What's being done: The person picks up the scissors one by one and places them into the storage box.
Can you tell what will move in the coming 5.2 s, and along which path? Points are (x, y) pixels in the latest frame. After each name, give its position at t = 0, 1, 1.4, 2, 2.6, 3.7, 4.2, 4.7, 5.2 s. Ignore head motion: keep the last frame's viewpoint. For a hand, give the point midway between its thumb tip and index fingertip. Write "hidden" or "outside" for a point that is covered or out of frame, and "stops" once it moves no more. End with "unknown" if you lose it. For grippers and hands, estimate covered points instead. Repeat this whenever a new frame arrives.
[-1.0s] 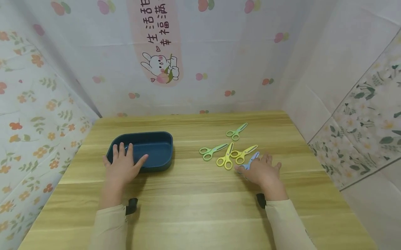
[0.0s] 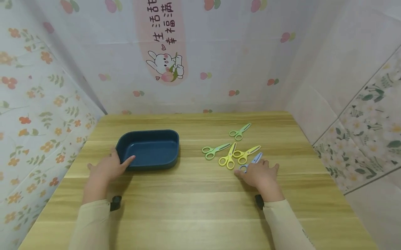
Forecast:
dark blue storage box: (147, 149) (165, 148) (169, 150) stops
light blue scissors: (253, 162) (253, 162) (253, 162) (255, 153) (260, 151) (203, 127) (169, 132) (159, 147) (156, 153)
left hand: (123, 153) (143, 157) (148, 156) (149, 153) stops
right hand: (246, 171) (249, 169) (250, 173) (253, 176) (262, 167) (205, 143) (172, 147) (161, 158) (158, 159)

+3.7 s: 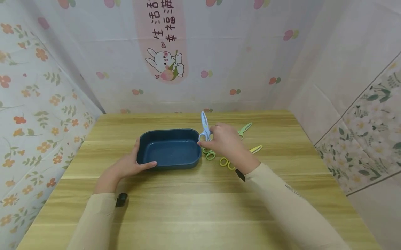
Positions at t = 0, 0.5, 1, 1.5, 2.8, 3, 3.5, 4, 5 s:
light blue scissors: (206, 129) (170, 133) (159, 148) (156, 153) (159, 156) stops
right hand: (206, 144) (172, 148) (161, 158) (158, 159) (209, 135) (220, 142) (236, 158) (243, 165) (252, 164)

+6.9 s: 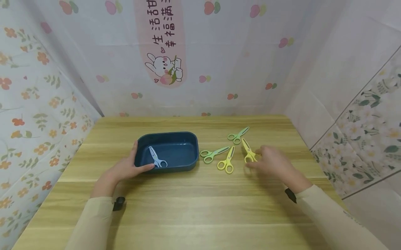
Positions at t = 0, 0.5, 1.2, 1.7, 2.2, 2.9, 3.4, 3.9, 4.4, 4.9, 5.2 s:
yellow scissors: (249, 152) (226, 140) (190, 134) (174, 140) (169, 151) (167, 154) (172, 157) stops
right hand: (253, 159) (231, 153) (195, 147) (179, 151) (172, 159) (169, 162) (173, 159) (191, 150) (210, 149) (219, 162) (224, 168)

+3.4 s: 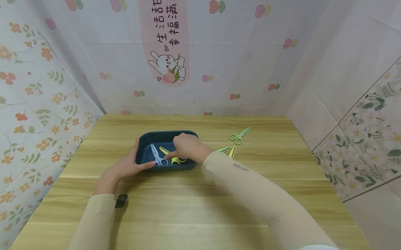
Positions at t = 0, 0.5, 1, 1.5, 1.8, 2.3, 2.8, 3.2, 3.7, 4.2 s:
yellow scissors: (232, 153) (232, 153) (232, 153) (232, 153) (232, 153) (227, 161) (227, 162) (227, 163) (230, 167) (230, 170)
right hand: (174, 158) (192, 149) (212, 149) (220, 162) (225, 167) (229, 172) (226, 173) (228, 174) (238, 176) (235, 177)

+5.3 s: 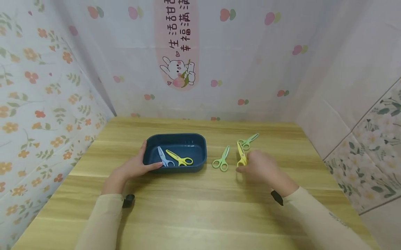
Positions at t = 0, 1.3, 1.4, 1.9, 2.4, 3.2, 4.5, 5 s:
yellow scissors: (242, 155) (193, 140) (190, 142) (186, 151) (189, 152) stops
light green scissors: (222, 160) (222, 160) (222, 160) (222, 160) (222, 160) (222, 160) (229, 153) (224, 155)
right hand: (245, 171) (198, 154) (197, 155) (194, 161) (196, 161) (195, 162) (225, 163) (225, 174)

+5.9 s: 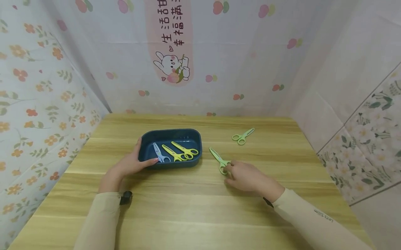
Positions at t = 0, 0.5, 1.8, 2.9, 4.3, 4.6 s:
light green scissors: (221, 161) (221, 161) (221, 157) (188, 143) (173, 155) (174, 155)
right hand: (227, 177) (227, 168) (226, 169) (189, 154) (177, 155) (182, 154)

